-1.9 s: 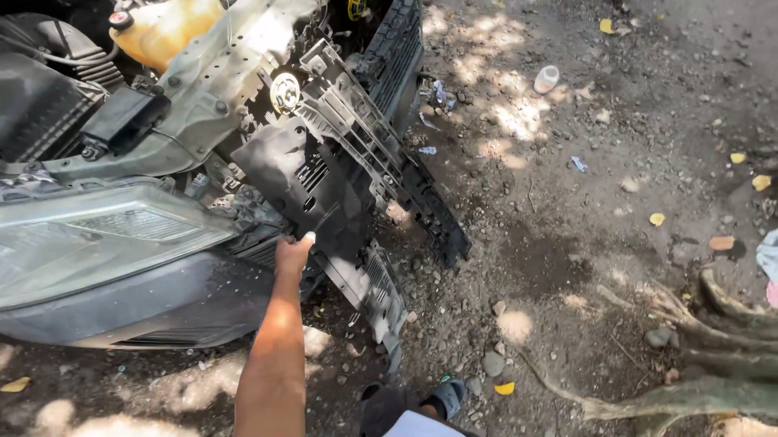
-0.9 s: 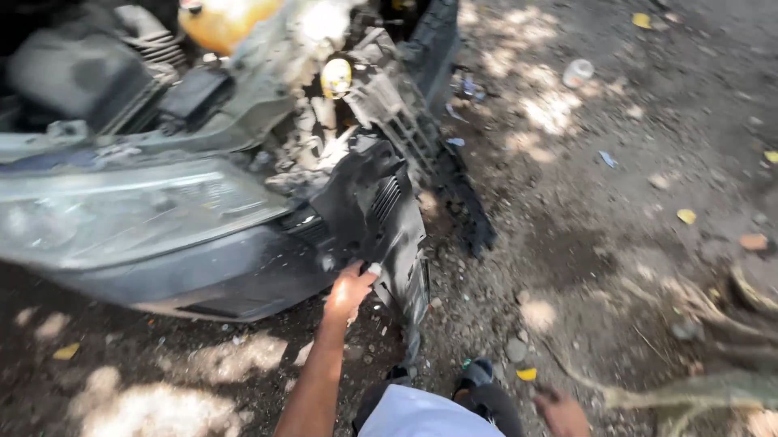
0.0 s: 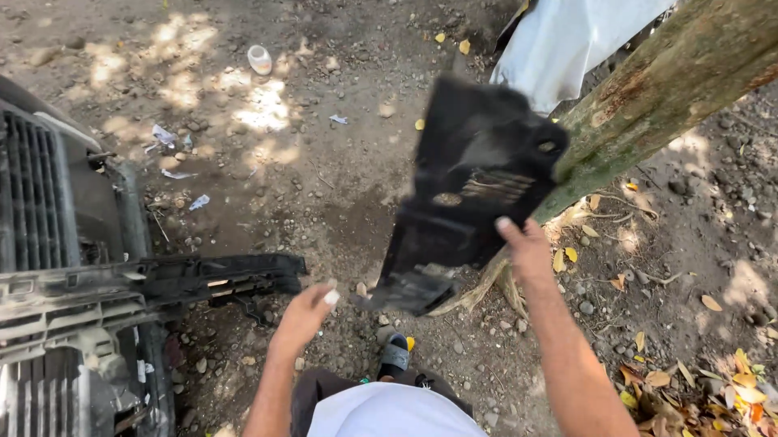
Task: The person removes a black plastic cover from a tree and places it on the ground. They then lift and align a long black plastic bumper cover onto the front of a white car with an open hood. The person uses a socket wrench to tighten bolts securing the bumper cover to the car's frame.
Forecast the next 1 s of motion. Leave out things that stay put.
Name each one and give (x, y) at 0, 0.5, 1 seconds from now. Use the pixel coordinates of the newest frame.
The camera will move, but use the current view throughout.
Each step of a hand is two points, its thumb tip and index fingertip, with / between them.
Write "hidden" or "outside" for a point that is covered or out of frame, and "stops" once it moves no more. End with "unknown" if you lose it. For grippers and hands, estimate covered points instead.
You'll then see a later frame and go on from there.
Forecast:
black plastic cover panel with vent slots: (468, 194) (571, 113) (588, 95)
right hand: (497, 224)/(498, 220) (590, 140)/(590, 146) (613, 110)/(616, 116)

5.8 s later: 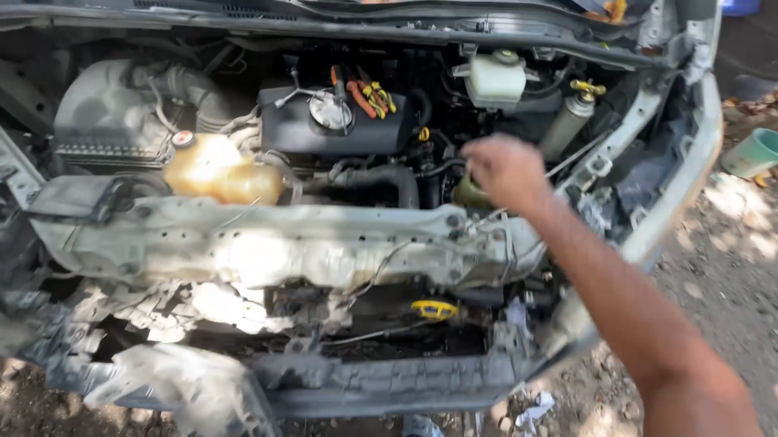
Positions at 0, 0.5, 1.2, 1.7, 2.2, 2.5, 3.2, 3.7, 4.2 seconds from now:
long black and silver front grille: (188, 391) (188, 391) (156, 436) outside outside hidden hidden outside outside

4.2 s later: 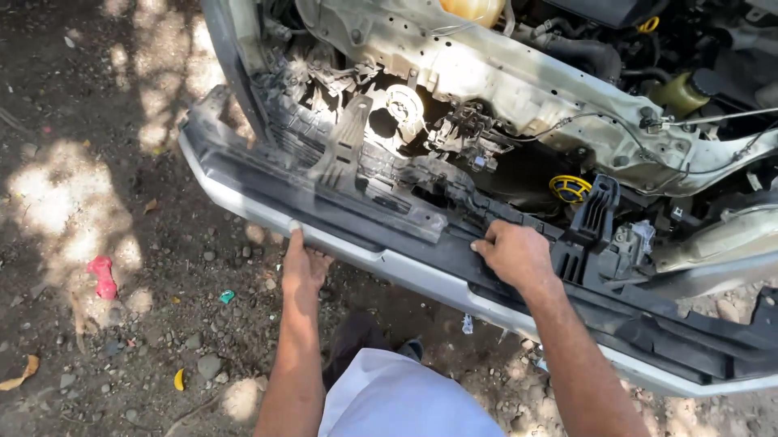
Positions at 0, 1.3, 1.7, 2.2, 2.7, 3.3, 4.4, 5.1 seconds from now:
long black and silver front grille: (425, 249) (431, 94) (420, 107) (410, 108) (414, 110) (452, 111) (457, 204) (452, 185)
left hand: (297, 226)/(314, 222) (308, 177)/(334, 180) (303, 170)/(324, 186) (306, 167)/(336, 178) (327, 157)/(344, 169) (343, 160)/(358, 168) (389, 221)/(392, 200) (369, 175)/(375, 169)
right hand: (476, 248)/(492, 244) (458, 209)/(468, 199) (459, 216)/(469, 209) (463, 197)/(474, 193) (472, 178)/(484, 176) (494, 172)/(505, 165) (484, 306)/(485, 296) (513, 252)/(514, 247)

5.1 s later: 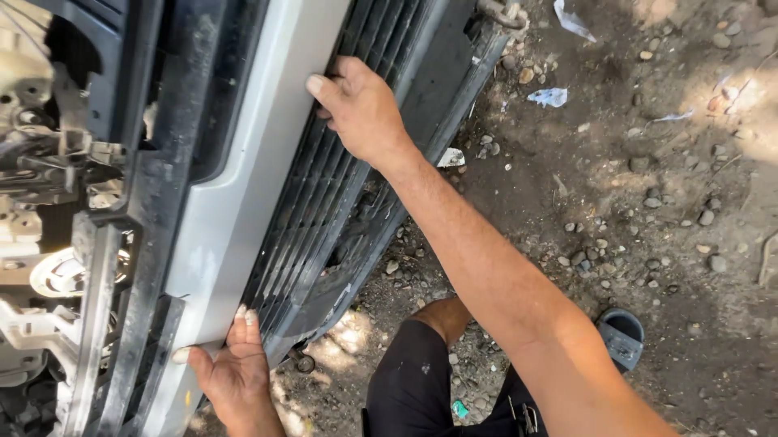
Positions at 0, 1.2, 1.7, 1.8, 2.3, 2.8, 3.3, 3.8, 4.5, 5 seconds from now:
long black and silver front grille: (194, 206) (196, 236) (206, 219) (203, 218) (277, 223) outside outside outside outside outside
left hand: (180, 351)/(203, 313) (143, 359)/(191, 307) (162, 349)/(235, 295) (176, 349)/(240, 293) (277, 289)/(295, 280) outside outside outside outside outside
right hand: (310, 84)/(317, 73) (312, 61)/(298, 88) outside/(306, 46) outside/(299, 41) outside outside outside outside outside outside

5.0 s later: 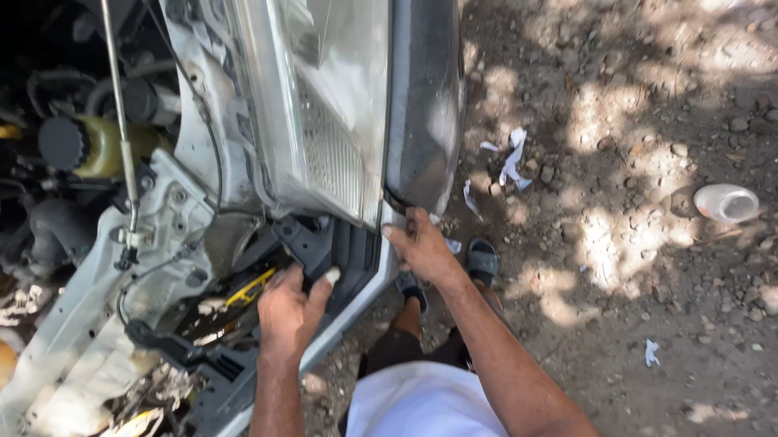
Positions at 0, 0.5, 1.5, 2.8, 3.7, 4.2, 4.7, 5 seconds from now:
long black and silver front grille: (243, 395) (287, 358) (313, 338) (315, 336) (309, 342) (297, 343) (244, 390) (234, 403)
left hand: (330, 281)/(307, 280) (331, 260)/(328, 253) (298, 235)/(300, 232) (341, 273)/(326, 280) (340, 270)/(316, 274) (344, 269)/(321, 282) (347, 273)/(317, 261) (346, 290)/(302, 273)
right hand: (385, 232)/(407, 215) (387, 234)/(408, 218) (386, 230)/(403, 220) (398, 217)/(410, 203) (387, 253)/(408, 224) (437, 251)/(446, 237) (425, 288)/(424, 259) (419, 328)/(421, 315)

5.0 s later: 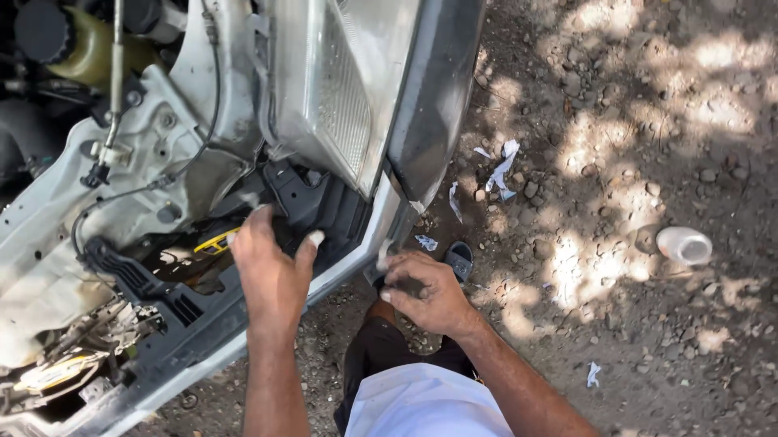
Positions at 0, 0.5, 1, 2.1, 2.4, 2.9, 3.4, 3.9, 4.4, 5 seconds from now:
long black and silver front grille: (182, 358) (182, 358) (182, 358) (182, 358) (177, 357) (190, 360) (197, 360) (212, 341) (240, 309) (262, 277)
left hand: (320, 244)/(277, 219) (396, 390)/(404, 371) outside (400, 306)/(406, 298) (400, 283)/(399, 279) (317, 281)/(334, 259) (311, 282)/(329, 259) (313, 276)/(324, 254) (336, 275)/(336, 267) (317, 269)/(326, 269)
right hand: (388, 294)/(392, 282) (416, 399)/(412, 392) outside (414, 207)/(407, 219) (386, 190)/(394, 205) (382, 192)/(385, 210) (382, 192)/(388, 214) (338, 281)/(290, 261) (337, 257)/(248, 292) (353, 244)/(258, 273)

